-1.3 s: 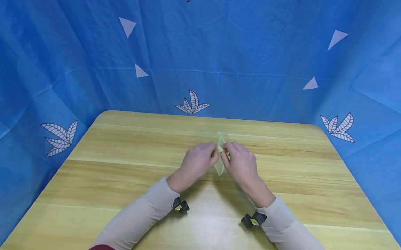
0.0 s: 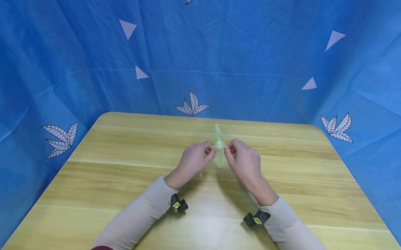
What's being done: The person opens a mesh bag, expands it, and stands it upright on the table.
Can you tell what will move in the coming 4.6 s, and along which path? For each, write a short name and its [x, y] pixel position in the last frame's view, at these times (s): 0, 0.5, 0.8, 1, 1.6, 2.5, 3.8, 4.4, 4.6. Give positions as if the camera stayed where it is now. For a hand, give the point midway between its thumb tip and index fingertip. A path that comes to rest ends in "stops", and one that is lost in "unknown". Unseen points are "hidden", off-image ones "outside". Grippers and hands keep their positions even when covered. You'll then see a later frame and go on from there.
left hand: [215, 152] [210, 151] [216, 157] [216, 158] [212, 155] [209, 158] [213, 151] stops

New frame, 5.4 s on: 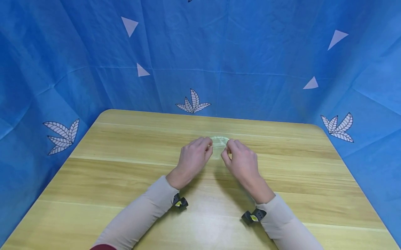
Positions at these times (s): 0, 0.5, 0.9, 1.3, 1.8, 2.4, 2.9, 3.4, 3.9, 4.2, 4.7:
left hand: [211, 146] [210, 143] [210, 142] [212, 145] [216, 151] [218, 158] [208, 137] [208, 125] [216, 131] [217, 138] [219, 143]
right hand: [230, 151] [230, 151] [224, 148] [232, 141] [234, 143] [238, 141] [238, 138] [235, 139] [232, 142] [231, 144] [233, 136]

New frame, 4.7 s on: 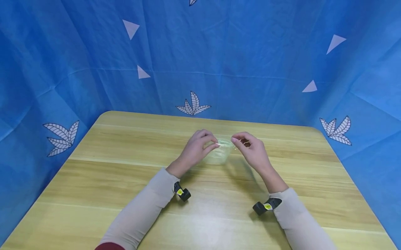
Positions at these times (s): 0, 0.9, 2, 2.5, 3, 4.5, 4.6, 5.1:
left hand: [219, 145] [222, 149] [227, 156] [228, 155] [216, 149] [217, 148] [216, 146] [207, 142]
right hand: [233, 138] [231, 140] [226, 141] [221, 140] [218, 142] [234, 144] [234, 145] [232, 148]

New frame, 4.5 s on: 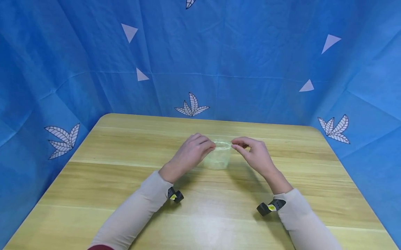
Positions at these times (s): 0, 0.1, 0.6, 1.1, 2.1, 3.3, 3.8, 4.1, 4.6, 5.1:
left hand: [215, 148] [214, 146] [205, 142] [211, 147] [210, 143] [207, 140] [207, 139] [207, 138] [207, 143] [207, 142]

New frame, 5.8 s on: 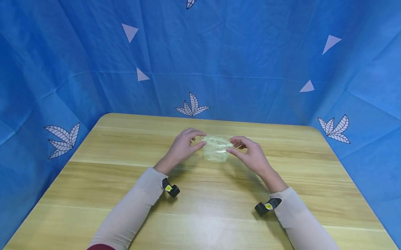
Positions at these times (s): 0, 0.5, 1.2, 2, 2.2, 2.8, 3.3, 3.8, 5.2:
left hand: [208, 139] [208, 138] [205, 137] [207, 146] [206, 149] [206, 148] [210, 150] [212, 154] [206, 140]
right hand: [229, 144] [230, 141] [230, 140] [230, 141] [230, 143] [238, 137] [239, 137] [238, 137] [232, 142]

